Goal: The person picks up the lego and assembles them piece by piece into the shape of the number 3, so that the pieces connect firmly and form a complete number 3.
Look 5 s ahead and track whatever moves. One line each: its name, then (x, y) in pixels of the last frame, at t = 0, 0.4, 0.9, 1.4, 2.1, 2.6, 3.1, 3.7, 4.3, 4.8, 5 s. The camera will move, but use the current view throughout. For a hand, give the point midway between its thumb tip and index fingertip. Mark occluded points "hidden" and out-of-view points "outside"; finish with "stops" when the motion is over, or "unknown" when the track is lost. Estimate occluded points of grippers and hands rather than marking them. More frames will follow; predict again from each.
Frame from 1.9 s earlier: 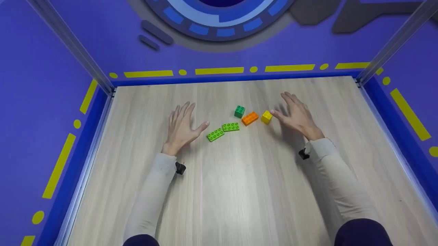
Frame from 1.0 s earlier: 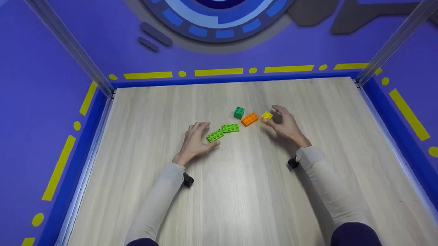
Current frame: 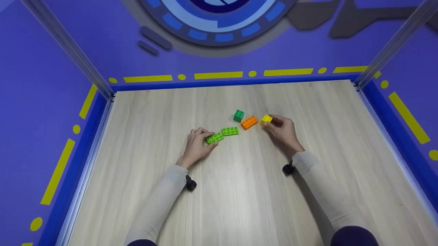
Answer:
lime green flat 2x4 lego plate: (215, 138) (216, 141) (220, 145) (224, 147) (228, 149) (231, 151) (234, 152) (235, 152) (239, 154) stops
yellow 2x2 lego brick: (266, 120) (267, 120) (267, 120) (267, 120) (266, 121) (265, 123) (260, 126) (252, 132) (250, 140) (249, 145) (248, 146)
left hand: (219, 140) (220, 142) (224, 147) (227, 150) (232, 152) (235, 153) (238, 154) (240, 154) (244, 157) stops
right hand: (269, 122) (268, 122) (268, 122) (269, 122) (268, 122) (267, 124) (262, 127) (254, 134) (252, 141) (251, 146) (250, 147)

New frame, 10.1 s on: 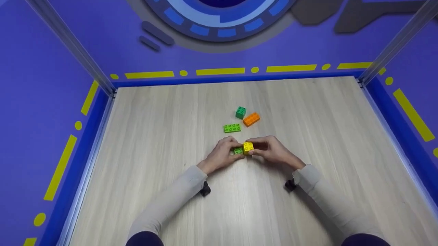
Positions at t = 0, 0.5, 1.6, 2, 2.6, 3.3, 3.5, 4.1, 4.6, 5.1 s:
right hand: (249, 149) (251, 141) (254, 124) stops

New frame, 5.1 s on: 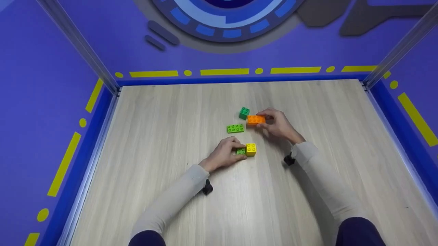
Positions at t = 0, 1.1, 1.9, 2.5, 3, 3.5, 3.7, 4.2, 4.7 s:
orange 2x4 lego brick: (256, 120) (255, 122) (251, 129) (249, 133) (249, 136) (247, 140) (247, 141) (246, 144) (246, 145)
right hand: (259, 123) (258, 125) (254, 133) (253, 137) (252, 140) (250, 143) (250, 145) (249, 147) (249, 149)

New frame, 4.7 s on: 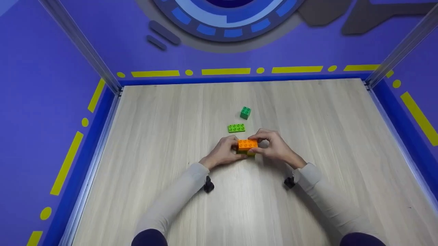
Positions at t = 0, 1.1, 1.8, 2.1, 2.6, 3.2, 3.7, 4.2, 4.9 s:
right hand: (251, 148) (250, 150) (250, 150) (250, 150) (250, 149) (249, 149) (251, 147) (254, 134) (253, 118)

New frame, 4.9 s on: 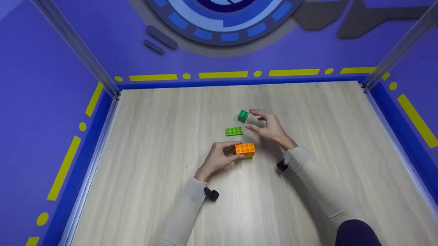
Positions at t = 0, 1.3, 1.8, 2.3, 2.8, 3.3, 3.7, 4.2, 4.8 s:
dark green 2x2 lego brick: (243, 116) (243, 115) (243, 115) (245, 115) (246, 116) (247, 120) (248, 125) (248, 127) (249, 129)
right hand: (250, 121) (246, 117) (246, 118) (249, 116) (249, 118) (250, 121) (251, 126) (251, 129) (252, 131)

